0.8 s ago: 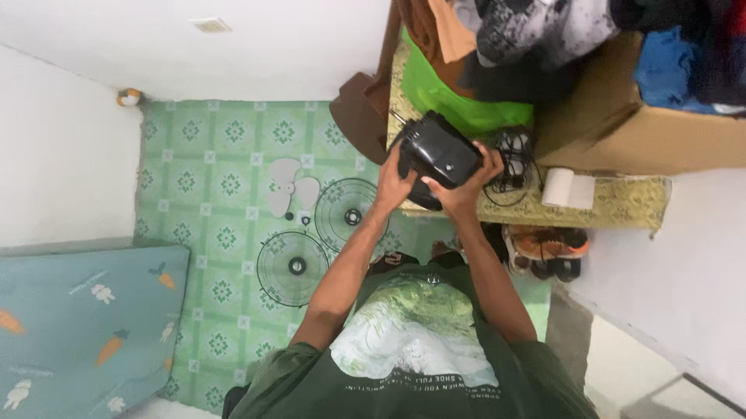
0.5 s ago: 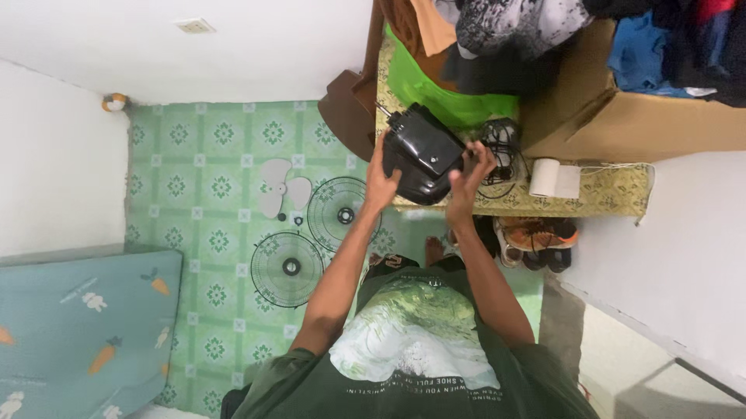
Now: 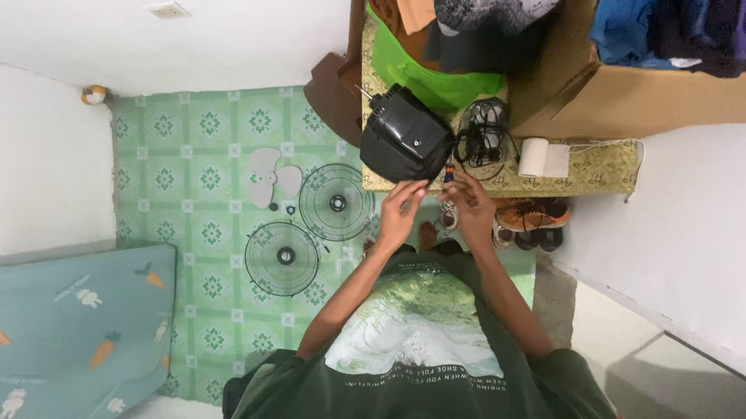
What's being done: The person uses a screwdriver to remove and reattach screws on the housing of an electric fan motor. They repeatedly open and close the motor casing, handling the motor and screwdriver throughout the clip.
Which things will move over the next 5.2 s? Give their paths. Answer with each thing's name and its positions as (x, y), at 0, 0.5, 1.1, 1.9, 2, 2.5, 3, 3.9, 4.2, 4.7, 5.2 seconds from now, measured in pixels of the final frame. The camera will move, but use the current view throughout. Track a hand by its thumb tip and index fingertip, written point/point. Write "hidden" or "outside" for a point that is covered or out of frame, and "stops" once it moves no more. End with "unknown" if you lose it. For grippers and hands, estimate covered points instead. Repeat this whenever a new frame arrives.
orange and blue screwdriver: (449, 177) (449, 177) (447, 168) (468, 219) (468, 234) (465, 227) (469, 228) (486, 200) (484, 186) (482, 180) (483, 175)
small metal screw: hidden hidden hidden (393, 172) (398, 172) (417, 182) (422, 184) (451, 155) (448, 146) (444, 147) hidden
left hand: (421, 195)/(424, 184) (432, 200)/(433, 195) (378, 182)/(384, 183) (386, 171)/(394, 175) (390, 171)/(399, 175) (407, 176)/(416, 180) (413, 177)/(419, 179) (389, 153)/(382, 145) (375, 126)/(349, 104) (392, 132)/(374, 106) (391, 130)/(374, 109)
right hand: (452, 189)/(456, 173) (433, 207)/(441, 191) (439, 172)/(460, 160) (474, 234)/(475, 224) (472, 250)/(478, 230) (467, 240)/(474, 220) (468, 239)/(481, 219) (489, 210)/(497, 197) (488, 196)/(493, 183) (484, 191)/(489, 175) (485, 186)/(499, 174)

